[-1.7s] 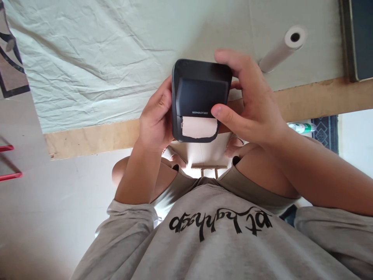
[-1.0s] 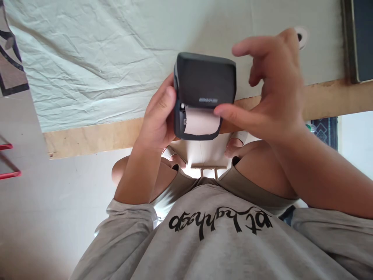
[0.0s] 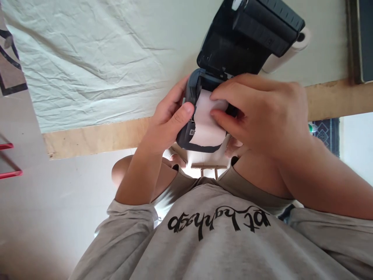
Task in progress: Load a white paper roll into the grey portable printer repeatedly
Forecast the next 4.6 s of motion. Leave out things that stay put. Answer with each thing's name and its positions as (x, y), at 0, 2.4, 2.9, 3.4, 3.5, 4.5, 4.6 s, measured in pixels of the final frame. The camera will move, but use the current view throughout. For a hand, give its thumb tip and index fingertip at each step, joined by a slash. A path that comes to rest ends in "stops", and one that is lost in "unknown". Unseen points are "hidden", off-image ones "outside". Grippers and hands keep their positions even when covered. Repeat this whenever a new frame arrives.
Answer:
grey portable printer: (204, 111) (203, 100) (200, 102) (200, 101) (201, 101) (202, 103) (200, 105)
white paper roll with wide black core: (210, 110) (244, 74) stops
white paper roll with narrow core: (288, 50) (314, 36) (215, 96) (206, 84) (206, 84) (203, 122) (201, 127)
left hand: (190, 101)/(210, 80) (177, 84)/(187, 68) (176, 83)/(186, 64) (181, 86)/(186, 69) (181, 86)/(186, 69) (195, 122)/(184, 69) (194, 128)/(179, 70)
right hand: (217, 108)/(217, 104) (296, 56)/(318, 5) (210, 103)/(214, 99) (209, 89)/(214, 96) (209, 89)/(214, 98) (244, 100)/(246, 80) (239, 107)/(247, 94)

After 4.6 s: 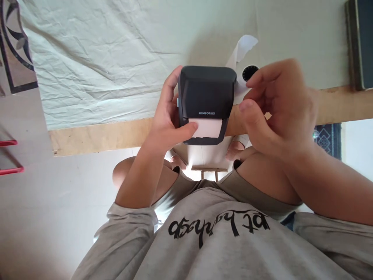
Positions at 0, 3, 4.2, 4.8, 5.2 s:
grey portable printer: (205, 106) (177, 95) (188, 109) (192, 109) (177, 104)
white paper roll with narrow core: (205, 128) (183, 135) (186, 112) (195, 124) (329, 37)
left hand: (198, 128)/(186, 72) (135, 88)/(164, 92) (156, 92)/(180, 83) (156, 90)/(183, 94) (139, 75)/(180, 79)
right hand: (243, 108)/(251, 96) (175, 117)/(200, 52) unknown

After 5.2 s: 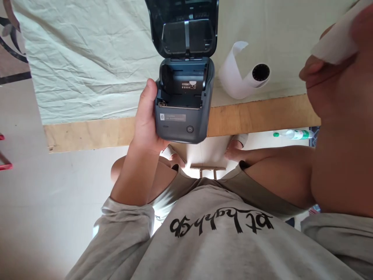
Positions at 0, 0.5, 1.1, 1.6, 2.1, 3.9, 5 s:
grey portable printer: (184, 100) (192, 99) (192, 100) (192, 99) (193, 99) (213, 103) (213, 102)
white paper roll with wide black core: (255, 79) (255, 79) (255, 82) (254, 87) (253, 87) hidden (213, 106)
white paper roll with narrow core: (341, 37) (296, 58) (308, 55) stops
left hand: (147, 68)/(189, 74) (156, 73)/(192, 75) (156, 75)/(195, 84) (151, 75)/(196, 85) (148, 81)/(194, 88) (197, 89)/(205, 87) (206, 117)/(202, 96)
right hand: (349, 18)/(311, 26) (270, 78)/(299, 36) (239, 91)/(242, 77) (245, 99)/(243, 86) (248, 101)/(249, 76) unknown

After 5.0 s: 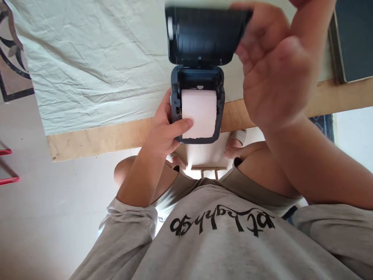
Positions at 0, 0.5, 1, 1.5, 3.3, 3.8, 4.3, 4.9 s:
white paper roll with wide black core: (199, 107) (197, 132) (198, 132) (199, 131) (199, 129) (204, 101) (203, 105) (265, 57)
left hand: (193, 117)/(189, 98) (181, 106)/(192, 91) (188, 108)/(192, 93) (189, 108)/(193, 89) (157, 82)/(188, 93) (181, 89)/(195, 96) (182, 92)/(197, 94) (156, 84)/(191, 85)
right hand: (273, 49)/outside (198, 117)/(200, 68) (200, 116)/(201, 70) (201, 117)/(200, 71) (198, 130)/(200, 64) (252, 37)/(272, 6) (210, 106)/(211, 98) (252, 60)/(253, 60)

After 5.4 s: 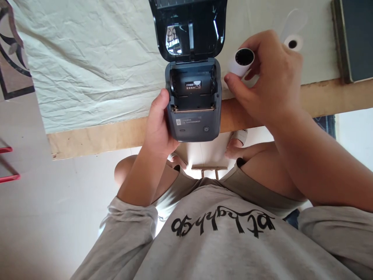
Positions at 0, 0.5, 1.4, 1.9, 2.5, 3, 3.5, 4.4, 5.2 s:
grey portable printer: (194, 100) (194, 99) (197, 98) (198, 98) (198, 98) (199, 98) (201, 101) (202, 104) (199, 101)
white paper roll with narrow core: (291, 45) (291, 45) (286, 60) (289, 54) (285, 57) (264, 61) (224, 68) (205, 86) (201, 102)
left hand: (160, 83)/(192, 85) (160, 84)/(190, 88) (161, 74)/(195, 89) (164, 75)/(198, 90) (161, 74)/(197, 89) (161, 78)/(194, 87) (184, 88)/(195, 86) (182, 91)/(194, 88) (199, 109)/(193, 93)
right hand: (228, 82)/(237, 61) (282, 65)/(308, 12) (286, 77)/(282, 54) (283, 81)/(290, 36) (266, 77)/(268, 48) unknown

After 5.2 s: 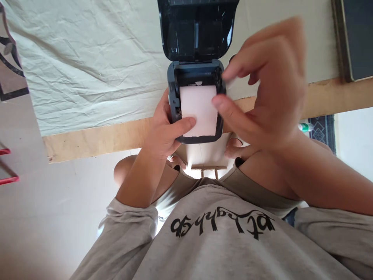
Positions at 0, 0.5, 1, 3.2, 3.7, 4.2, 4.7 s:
grey portable printer: (196, 102) (199, 101) (200, 108) (202, 109) (205, 112) (192, 103) (194, 103)
white paper roll with narrow core: (198, 104) (204, 127) (199, 141) (203, 107) (209, 115) (314, 30) (285, 50)
left hand: (196, 111)/(191, 94) (198, 122)/(185, 94) (187, 120)/(192, 94) (158, 89)/(195, 90) (184, 94)/(201, 93) (148, 81)/(188, 88) (149, 81)/(190, 86)
right hand: (219, 98)/(224, 82) (261, 81)/(246, 42) (201, 128)/(204, 74) unknown

